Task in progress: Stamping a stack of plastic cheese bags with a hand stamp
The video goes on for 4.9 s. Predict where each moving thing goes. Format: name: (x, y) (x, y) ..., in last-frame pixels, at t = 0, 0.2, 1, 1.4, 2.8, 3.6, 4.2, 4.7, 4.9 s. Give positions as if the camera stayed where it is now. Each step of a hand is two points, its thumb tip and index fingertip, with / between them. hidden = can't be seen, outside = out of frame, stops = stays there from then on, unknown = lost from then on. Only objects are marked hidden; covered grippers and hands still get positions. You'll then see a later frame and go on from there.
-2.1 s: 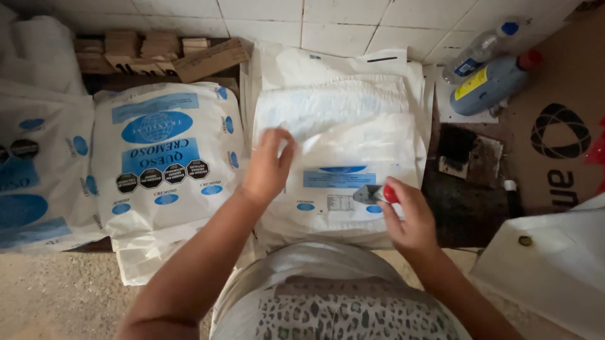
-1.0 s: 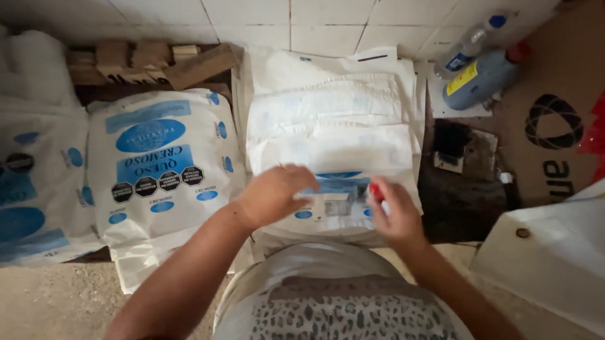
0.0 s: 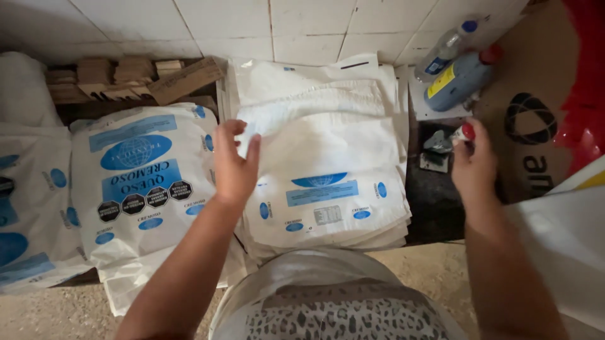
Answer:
hand stamp with red knob: (451, 138) (449, 136) (376, 181) (407, 205) (404, 178) (374, 184) (448, 142) (455, 134) (409, 163)
white and blue plastic cheese bag: hidden hidden hidden hidden (328, 206) (318, 155) hidden hidden hidden
white and blue plastic cheese bag: hidden hidden hidden hidden hidden (325, 205) (326, 199) (335, 178) (322, 142)
left hand: (256, 137)/(244, 124) (291, 175)/(290, 163) (275, 222)/(276, 213) (278, 198)/(275, 205) (291, 220)/(288, 214) (301, 224)/(306, 210) (283, 213)/(282, 218) (278, 175)/(278, 183) (264, 139)/(265, 142)
right hand: (460, 142)/(469, 121) (457, 141)/(466, 120) (385, 192)/(396, 165) (420, 218)/(437, 188) (417, 186)/(432, 160) (379, 186)/(387, 162) (458, 146)/(466, 125) (465, 138)/(476, 116) (424, 167)/(440, 144)

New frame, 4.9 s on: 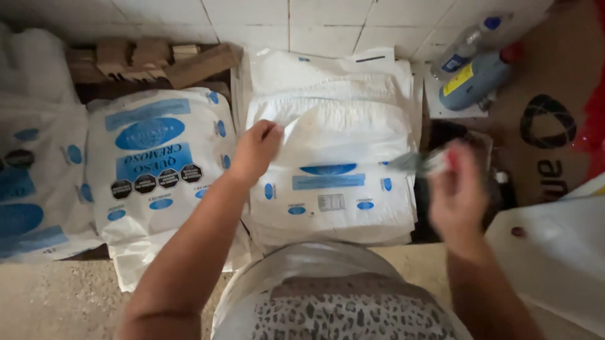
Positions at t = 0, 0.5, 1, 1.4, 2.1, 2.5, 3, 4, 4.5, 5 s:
hand stamp with red knob: (423, 162) (377, 181) (389, 202) (364, 182) (471, 144) (475, 137) (365, 198) (371, 199) (480, 143) (463, 142)
white and blue plastic cheese bag: (329, 191) (329, 191) (347, 164) (328, 143) hidden hidden hidden hidden hidden hidden
white and blue plastic cheese bag: hidden hidden (331, 198) (331, 198) (338, 139) (331, 146) hidden hidden hidden hidden
white and blue plastic cheese bag: hidden hidden hidden hidden hidden hidden hidden (332, 204) (333, 205) (332, 145)
left hand: (279, 130)/(279, 133) (296, 224)/(305, 200) (300, 163)/(301, 165) (292, 226)/(301, 200) (265, 133)/(266, 139) (290, 207)/(295, 196) (276, 216)/(283, 198) (289, 223)/(301, 199) (288, 212)/(289, 212) (270, 137)/(273, 143)
right hand: (437, 168)/(456, 146) (382, 188)/(387, 165) (393, 217)/(405, 191) (368, 187)/(372, 164) (480, 149)/(493, 126) (485, 141)/(499, 119) (369, 208)/(371, 188) (373, 204)/(377, 180) (490, 149)/(504, 126) (473, 147)/(482, 125)

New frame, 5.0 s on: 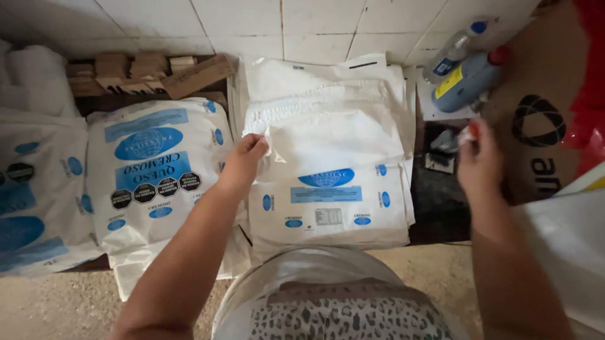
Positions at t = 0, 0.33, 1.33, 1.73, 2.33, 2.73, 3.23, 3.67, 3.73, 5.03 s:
hand stamp with red knob: (455, 138) (448, 143) (441, 195) (357, 205) (415, 196) (358, 212) (470, 142) (453, 142) (455, 141) (422, 201)
white and blue plastic cheese bag: (326, 201) (326, 201) (332, 206) (333, 149) (328, 159) hidden hidden hidden hidden hidden
white and blue plastic cheese bag: hidden hidden hidden (325, 204) (331, 191) (335, 148) (326, 164) hidden hidden hidden
white and blue plastic cheese bag: hidden hidden hidden hidden (325, 213) (325, 213) (328, 212) (331, 139) (323, 143) hidden
left hand: (265, 141)/(268, 147) (261, 135)/(265, 145) (286, 200)/(290, 197) (291, 157)/(286, 146) (287, 192)/(286, 186) (301, 174)/(302, 160) (279, 221)/(279, 220) (257, 142)/(254, 142) (246, 140)/(239, 133) (280, 257)/(307, 227)
right hand: (465, 143)/(472, 121) (461, 148)/(476, 123) (454, 204)/(478, 177) (359, 214)/(363, 194) (422, 207)/(441, 177) (362, 219)/(364, 199) (477, 150)/(496, 126) (461, 145)/(471, 125) (463, 144)/(471, 125) (431, 208)/(452, 182)

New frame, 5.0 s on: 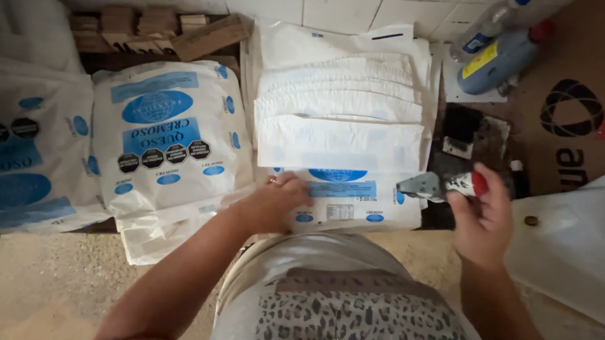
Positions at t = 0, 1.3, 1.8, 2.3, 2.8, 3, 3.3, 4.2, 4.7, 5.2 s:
hand stamp with red knob: (442, 185) (381, 176) (495, 123) (482, 122) (464, 142) (391, 181) (407, 171) (446, 192) (376, 178) (431, 147)
white and blue plastic cheese bag: (338, 195) (350, 123) (348, 140) hidden hidden hidden hidden hidden hidden hidden
white and blue plastic cheese bag: hidden (346, 182) (347, 186) (361, 138) (361, 135) (361, 135) (361, 135) hidden hidden hidden
white and blue plastic cheese bag: hidden hidden hidden (349, 187) (349, 187) (349, 187) (349, 187) (354, 189) (366, 140) (366, 140)
left hand: (288, 231)/(317, 204) (326, 141)/(326, 121) (314, 190)/(311, 193) (304, 130)/(303, 131) (312, 212)/(332, 178) (309, 223)/(327, 192) (317, 206)/(322, 194) (327, 179)/(325, 189) (367, 184)/(382, 166) (366, 246)/(361, 245)
right hand: (452, 193)/(478, 167) (381, 181)/(388, 160) (504, 129)/(527, 105) (489, 125)/(505, 100) (475, 144)/(495, 118) (394, 190)/(402, 168) (413, 179)/(425, 155) (456, 203)/(483, 178) (376, 186)/(381, 165) (441, 151)/(460, 127)

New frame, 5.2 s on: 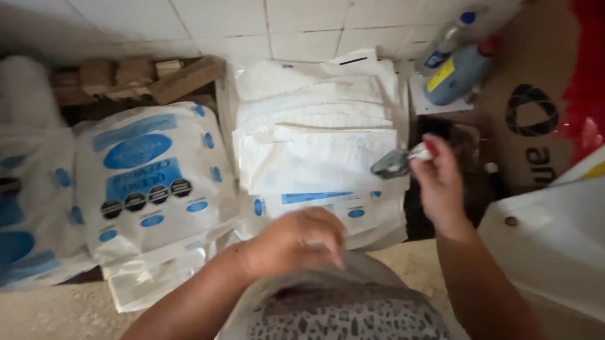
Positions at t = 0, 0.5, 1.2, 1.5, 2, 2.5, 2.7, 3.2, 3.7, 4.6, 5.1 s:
hand stamp with red knob: (405, 159) (456, 132) (420, 162) (352, 211) (411, 186) (400, 198) (389, 198) (360, 182) (468, 123) (452, 128) (369, 179)
white and blue plastic cheese bag: (323, 206) (333, 207) (339, 161) (339, 160) hidden hidden hidden hidden hidden hidden hidden
white and blue plastic cheese bag: hidden hidden (323, 214) (323, 214) (335, 217) (331, 177) (333, 165) (321, 134) (323, 135) hidden hidden
white and blue plastic cheese bag: hidden hidden hidden hidden hidden hidden (328, 197) (328, 197) (335, 189) (333, 137) (321, 132)
left hand: (345, 267)/(339, 266) (312, 228)/(316, 217) (305, 176)/(293, 139) (308, 235)/(317, 213) (305, 215)/(304, 210) (291, 187)/(296, 182) (291, 175)/(295, 174) (246, 110)/(245, 105) (304, 200)/(305, 199) (303, 187)/(306, 141) (306, 201)/(305, 190)
right hand: (414, 162)/(428, 138) (458, 138)/(472, 116) (437, 161)/(453, 137) (356, 220)/(355, 199) (421, 193)/(441, 164) (410, 208)/(427, 181) (396, 205)/(411, 180) (357, 185)/(365, 166) (478, 128)/(489, 102) (464, 129)/(488, 104) (374, 186)/(385, 161)

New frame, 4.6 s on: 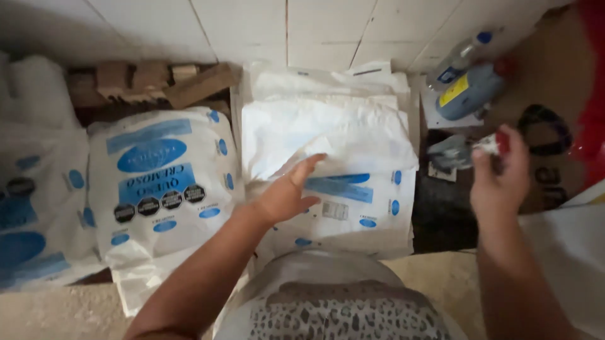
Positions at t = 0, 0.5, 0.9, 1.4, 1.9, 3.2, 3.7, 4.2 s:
hand stamp with red knob: (468, 149) (382, 195) (378, 213) (408, 188) (378, 218) (462, 152) (435, 180) (400, 222)
white and blue plastic cheese bag: (348, 153) (336, 147) hidden hidden hidden hidden hidden hidden
white and blue plastic cheese bag: (337, 201) (337, 201) (364, 176) (336, 168) hidden hidden hidden hidden
white and blue plastic cheese bag: hidden hidden (337, 215) (340, 212) (349, 154) (340, 155) hidden hidden
white and blue plastic cheese bag: hidden hidden hidden hidden (336, 214) (339, 221) (346, 154) (330, 168)
left hand: (317, 201)/(321, 156) (317, 215)/(317, 204) (313, 174)/(314, 171) (313, 221)/(314, 222) (301, 152)/(296, 149) (303, 226)/(293, 231) (287, 157)/(284, 167) (307, 248)/(321, 237)
right hand: (479, 151)/(504, 128) (387, 202)/(398, 179) (381, 226)/(389, 205) (416, 195)/(431, 168) (387, 229)/(388, 204) (471, 156)/(480, 132) (450, 182)/(460, 161) (406, 231)/(416, 207)

